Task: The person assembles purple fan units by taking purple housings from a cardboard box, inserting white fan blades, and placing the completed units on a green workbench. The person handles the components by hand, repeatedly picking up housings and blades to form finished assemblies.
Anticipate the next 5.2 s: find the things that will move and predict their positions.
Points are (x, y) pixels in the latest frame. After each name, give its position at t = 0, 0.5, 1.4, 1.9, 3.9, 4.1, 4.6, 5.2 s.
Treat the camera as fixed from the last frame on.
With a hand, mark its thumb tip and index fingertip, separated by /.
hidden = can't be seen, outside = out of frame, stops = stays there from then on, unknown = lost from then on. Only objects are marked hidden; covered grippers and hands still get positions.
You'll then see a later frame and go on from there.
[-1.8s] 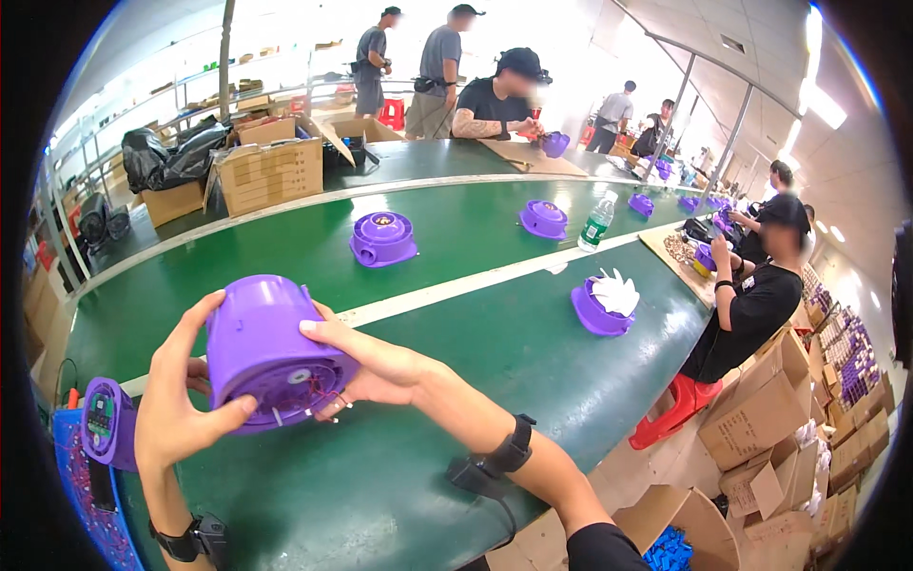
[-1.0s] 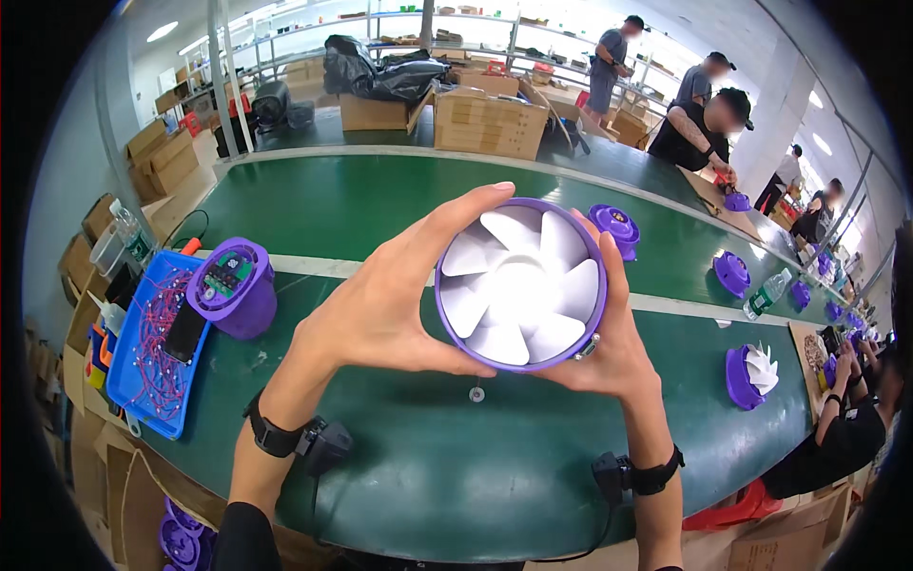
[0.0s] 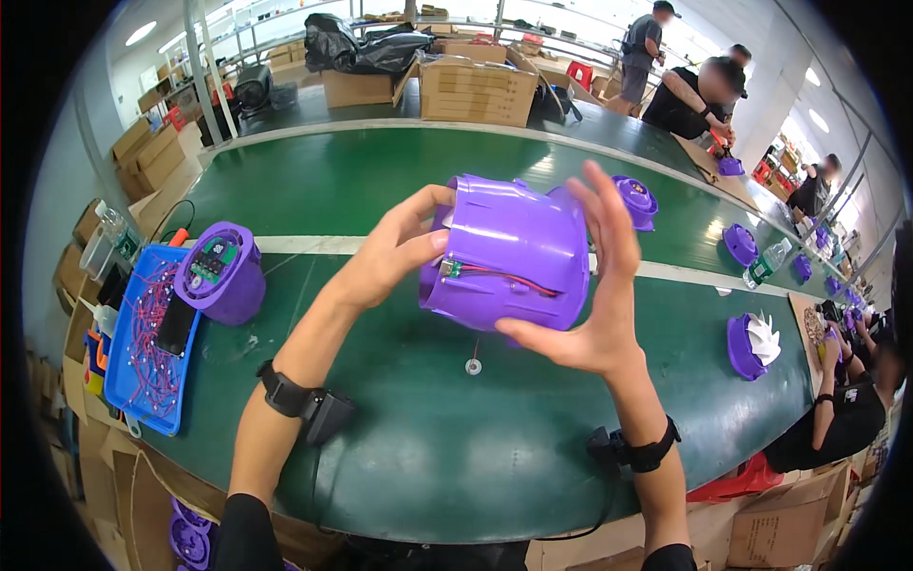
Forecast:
tall purple housing with white fan: (506, 257) (541, 267) (282, 407) (206, 360) stops
tall purple housing with white fan: hidden hidden hidden hidden outside outside (317, 417) (437, 292)
left hand: (459, 237)/(475, 205) (509, 308)/(486, 194) (286, 437)/(243, 342) (319, 421)/(297, 365) outside outside (264, 461)/(230, 392) (426, 397)/(402, 164)
right hand: (507, 325)/(602, 182) (586, 252)/(581, 191) (501, 380)/(486, 328) (477, 389)/(467, 372) (423, 428)/(415, 437) (420, 441)/(408, 448) (376, 532)/(358, 381) (465, 383)/(524, 215)

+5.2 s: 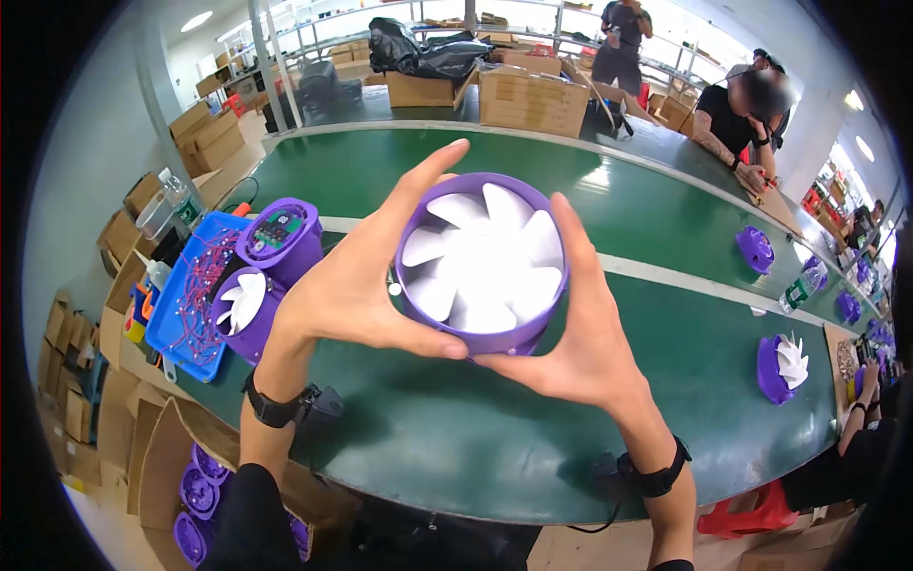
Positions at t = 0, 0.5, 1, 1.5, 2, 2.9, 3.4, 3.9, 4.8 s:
tall purple housing with white fan: (482, 266) (479, 254) (500, 258) (481, 270) (428, 326) (342, 254) stops
purple base with exposed white fan: (307, 532) (307, 532) (307, 532) (307, 532) (307, 532) (307, 532) (307, 528) (199, 516) (498, 254)
left hand: (460, 349)/(460, 148) (466, 330)/(497, 173) (453, 232)/(467, 186) (455, 245)/(457, 191) (455, 355)/(494, 259) (220, 493)/(214, 486) (302, 527)/(293, 514) (170, 507)/(182, 495) (449, 285)/(457, 216)
right hand: (497, 348)/(558, 197) (507, 330)/(566, 199) (580, 248)/(511, 255) (560, 252)/(529, 255) (479, 368)/(498, 286) (529, 322)/(515, 300) (538, 306)/(527, 288) (532, 312)/(520, 295) (593, 231)/(523, 248)

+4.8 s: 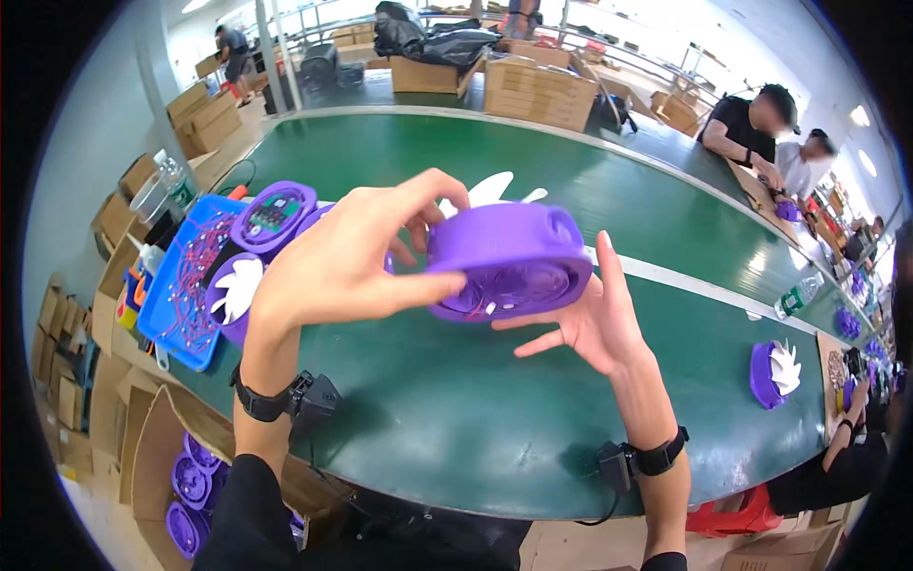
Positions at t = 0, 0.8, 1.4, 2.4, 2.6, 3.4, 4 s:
purple base with exposed white fan: (506, 254) (524, 259) (508, 284) (520, 305) (486, 401) (331, 366) (325, 356)
purple base with exposed white fan: (773, 373) (773, 373) (773, 373) (773, 373) (773, 373) (774, 373) (577, 301)
left hand: (453, 283)/(464, 212) (466, 292)/(493, 239) (492, 290)/(499, 195) (501, 313)/(529, 257) (473, 464)/(522, 396) (321, 390)/(312, 343) (330, 408)/(325, 362)
right hand: (599, 232)/(525, 245) (509, 297)/(570, 220) (496, 337)/(542, 213) (527, 355)/(542, 224) (563, 317)/(541, 275) (776, 360)/(800, 347) (581, 334)/(606, 291)

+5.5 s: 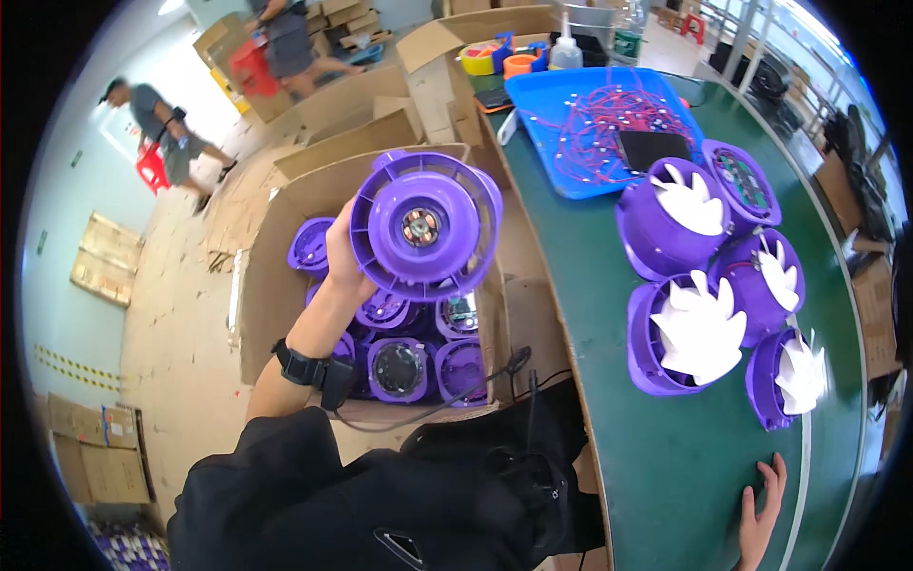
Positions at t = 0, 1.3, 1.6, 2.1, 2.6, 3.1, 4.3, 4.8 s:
purple motor housing: (425, 226) (834, 481) (822, 536) stops
purple motor housing: (384, 304) hidden hidden (389, 296) (393, 208) (814, 452) (841, 425) (841, 425)
left hand: (359, 196)/(393, 183) (634, 444)/(642, 444) (498, 354)/(474, 349) (409, 309)/(391, 277) (323, 181)/(355, 166) unknown
right hand: (752, 493)/(764, 466) (832, 465)/(826, 465) (799, 486)/(802, 476) (811, 504)/(811, 489) (820, 494)/(821, 481) unknown

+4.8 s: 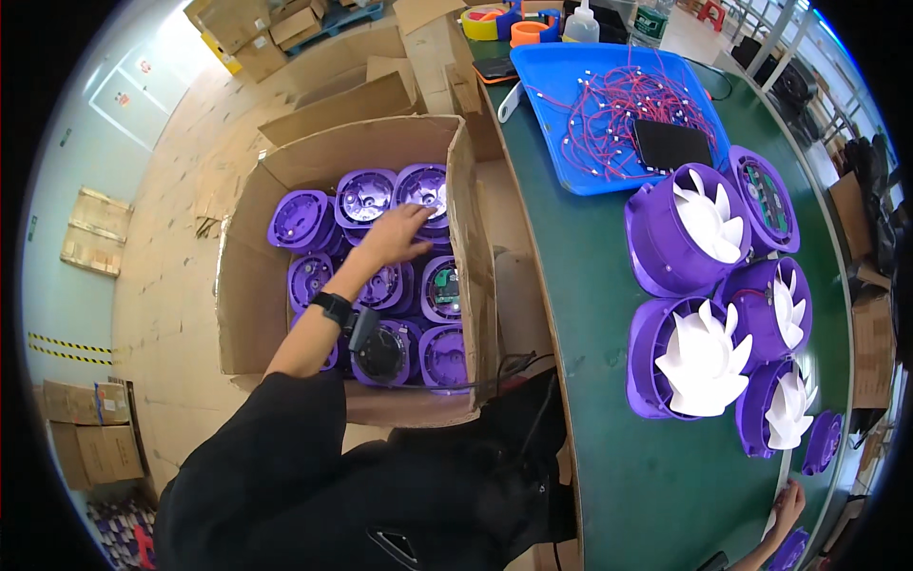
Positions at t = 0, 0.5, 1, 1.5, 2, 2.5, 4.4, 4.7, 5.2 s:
purple motor housing: (422, 194) (415, 200) (403, 161) (668, 436) (837, 491) (816, 423) (845, 413) stops
purple motor housing: (367, 198) (367, 198) (367, 198) (367, 198) (367, 198) (374, 194) (809, 498) (817, 355) (812, 325)
left hand: (429, 236)/(430, 212) (433, 225)/(434, 194) (335, 145)/(368, 130) (666, 329)/(680, 332) (452, 154)/(451, 159) (376, 224)/(370, 194) (633, 533)/(659, 518) (641, 534)/(646, 526) (637, 534)/(638, 530)
right hand: (795, 481)/(789, 481) (788, 476)/(784, 475) (811, 475)/(807, 469) (721, 548)/(759, 434) (824, 534)/(834, 516) (826, 441)/(821, 427) unknown

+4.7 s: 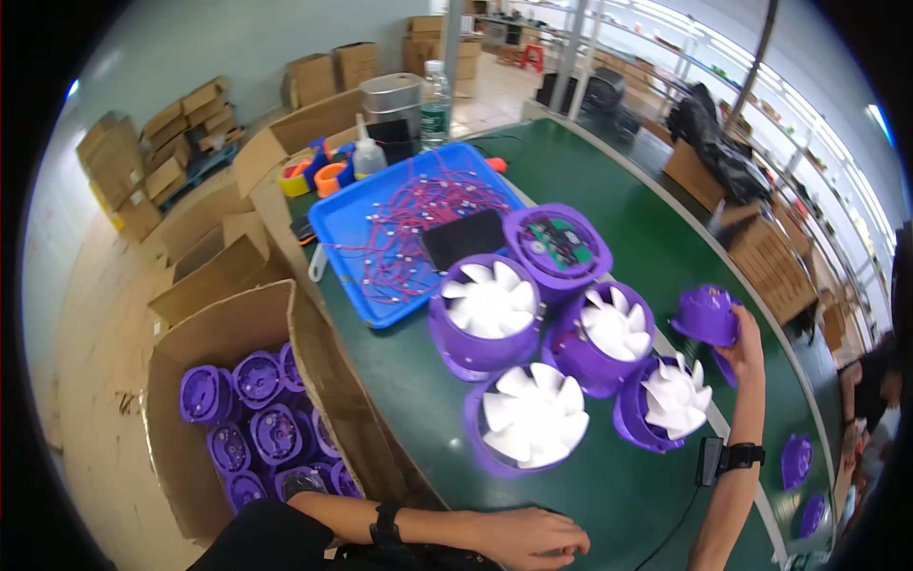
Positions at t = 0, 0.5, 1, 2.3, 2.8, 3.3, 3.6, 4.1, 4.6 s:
purple motor housing: (708, 315) (692, 293) stops
purple motor housing: (292, 367) (292, 367) (292, 367) (231, 303) (543, 460) (681, 504) (669, 512) (788, 418) (695, 294)
left hand: (573, 564)/(578, 555) (576, 564)/(578, 560) outside (188, 315)/(201, 295) (534, 385)/(567, 394) (665, 444)/(681, 460) (663, 445)/(673, 463) outside outside
right hand: (734, 305)/(731, 304) (709, 309)/(703, 317) (753, 356)/(744, 362) (758, 427)/(742, 438) (649, 570)/(671, 467) (754, 479)/(732, 444) (730, 501)/(705, 450) (820, 427)/(807, 409) (719, 290)/(715, 299)

